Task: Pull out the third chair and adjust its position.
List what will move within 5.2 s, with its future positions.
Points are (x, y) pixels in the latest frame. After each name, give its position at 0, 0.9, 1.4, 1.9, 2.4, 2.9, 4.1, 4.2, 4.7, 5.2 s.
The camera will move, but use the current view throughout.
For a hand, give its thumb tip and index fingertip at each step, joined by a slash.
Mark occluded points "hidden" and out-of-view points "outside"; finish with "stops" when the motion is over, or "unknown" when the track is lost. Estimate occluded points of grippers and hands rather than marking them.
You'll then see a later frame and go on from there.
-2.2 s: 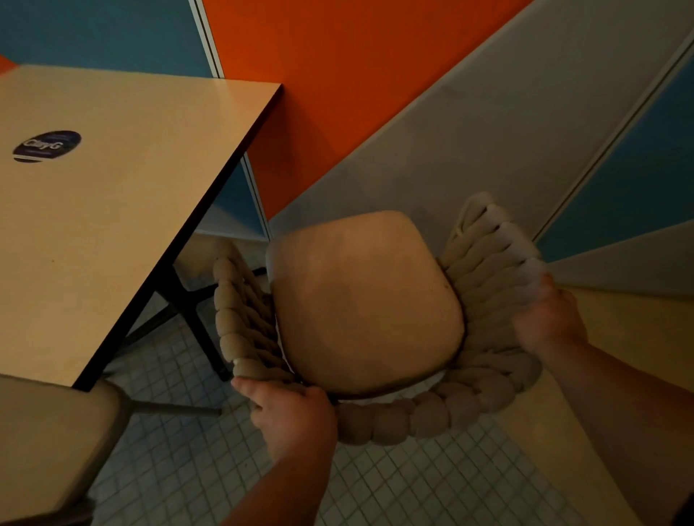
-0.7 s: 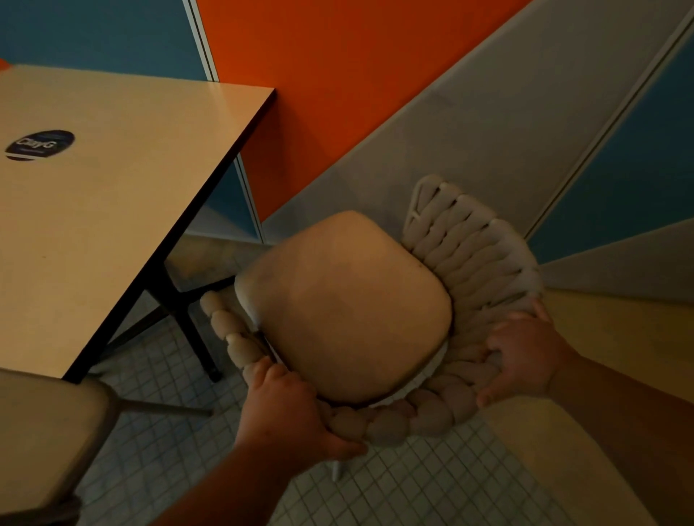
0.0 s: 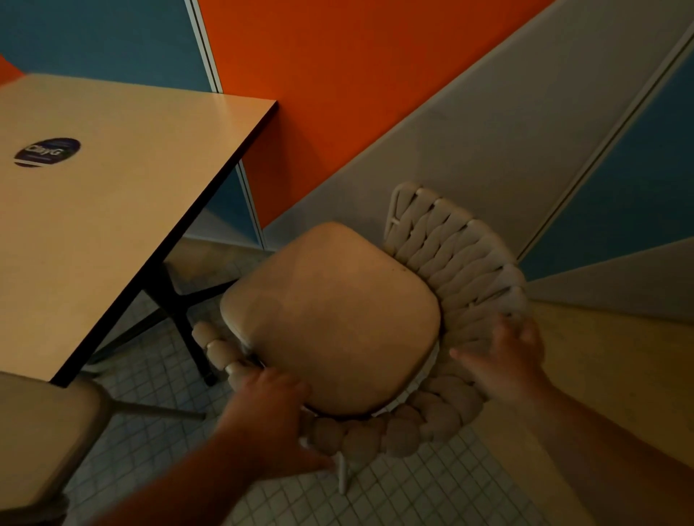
beige woven armchair: (361, 325) (359, 314) (363, 305) (365, 295) (369, 285) (369, 285) (369, 285) (369, 285) (369, 285) (377, 288)
left hand: (340, 466)/(313, 400) (342, 441)/(310, 387) (383, 412)/(339, 370) (401, 392)/(350, 361) (364, 338)/(306, 279) (289, 260)/(208, 169) (606, 280)/(435, 256) (581, 252)/(438, 238) (547, 223)/(447, 264) (460, 296)/(426, 347)
right hand: (448, 345)/(491, 313) (481, 323)/(509, 291) (484, 291)/(500, 261) (485, 272)/(496, 243) (452, 300)/(482, 260) (455, 270)/(465, 168) (618, 188)/(528, 139) (573, 184)/(504, 136) (554, 146)/(475, 142) (469, 208)/(447, 180)

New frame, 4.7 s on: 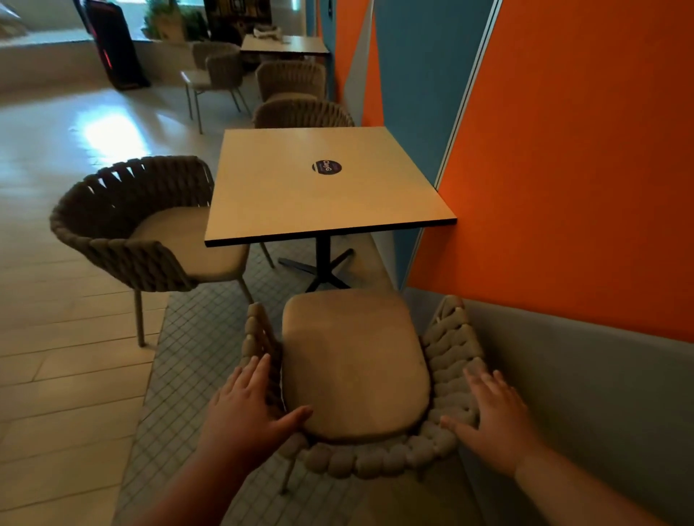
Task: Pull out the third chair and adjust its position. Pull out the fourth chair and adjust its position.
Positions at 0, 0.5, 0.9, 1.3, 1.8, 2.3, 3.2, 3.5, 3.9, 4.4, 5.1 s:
beige woven armchair: (360, 380) (362, 383) (363, 382) (363, 364) (362, 337) (368, 330) (358, 328) stops
left hand: (311, 403)/(262, 348) (312, 413)/(260, 396) (297, 432)/(252, 417) (299, 400)/(258, 385) (307, 360)/(270, 347) (317, 356)/(281, 345) (349, 313)/(314, 272) (347, 317)/(313, 277) (207, 322)/(158, 275) outside outside
right hand: (447, 416)/(465, 363) (446, 414)/(472, 381) (451, 412)/(481, 381) (448, 381)/(473, 353) (446, 340)/(464, 315) (451, 328)/(466, 302) (444, 307)/(466, 268) (441, 307)/(461, 267) (338, 298)/(360, 253) (111, 264)/(161, 224) (22, 124)/(55, 98)

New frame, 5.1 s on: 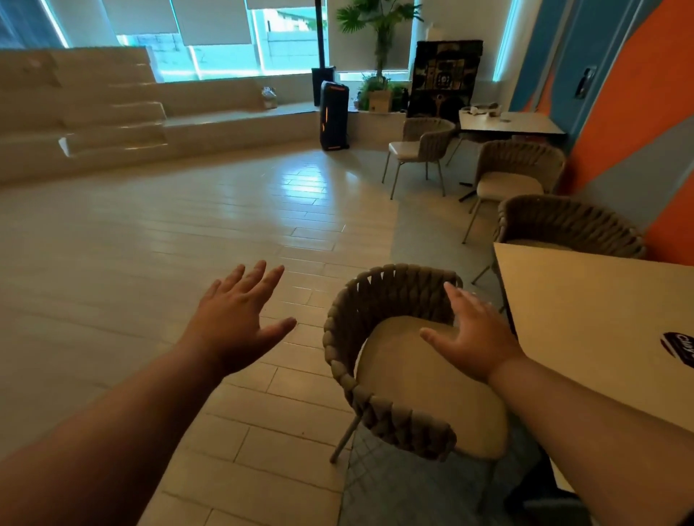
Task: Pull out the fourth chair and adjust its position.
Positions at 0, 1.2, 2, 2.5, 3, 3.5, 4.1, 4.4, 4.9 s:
beige woven armchair: (412, 369) (412, 369) (405, 360) (416, 365) (421, 373) (435, 386) (444, 401) (441, 398) (500, 492)
left hand: (292, 317)/(278, 261) (361, 253)/(387, 238) (335, 296)/(357, 298) (345, 301)/(365, 299) (347, 311)/(367, 306) (354, 322)/(374, 319) (395, 302)/(410, 294) (394, 301)/(407, 293) (362, 220)/(389, 214)
right hand: (424, 328)/(449, 281) (366, 273)/(414, 290) (328, 301)/(332, 331) (339, 313)/(349, 341) (339, 322)/(355, 352) (349, 339)/(367, 372) (392, 396)/(400, 414) (390, 388)/(404, 404) (369, 268)/(397, 292)

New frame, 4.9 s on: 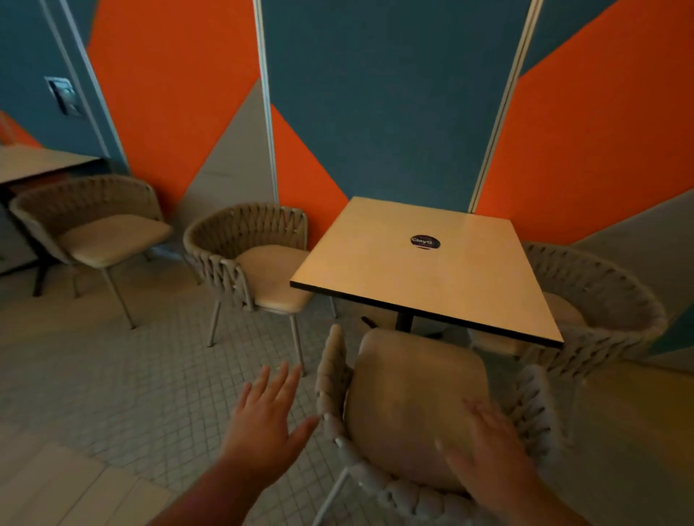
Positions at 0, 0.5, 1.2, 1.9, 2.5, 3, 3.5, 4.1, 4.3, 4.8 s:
beige woven armchair: (256, 262) (256, 262) (256, 262) (256, 262) (256, 262) (256, 262) (256, 262) (256, 265) (259, 265) (281, 267)
left hand: (320, 413)/(295, 358) (178, 278)/(159, 216) (79, 182)/(75, 146) (133, 168)/(142, 148) (161, 167)/(181, 158) (192, 169)/(218, 164) (215, 186)/(241, 186) (203, 209)/(226, 222) (205, 210)/(227, 220) (224, 215)/(243, 219)
right hand: (431, 432)/(461, 397) (326, 271)/(372, 226) (195, 197)/(231, 170) (185, 190)/(219, 180) (193, 188)/(225, 186) (199, 191)/(230, 194) (204, 202)/(225, 211) (188, 221)/(195, 237) (191, 220)/(198, 237) (213, 226)/(220, 241)

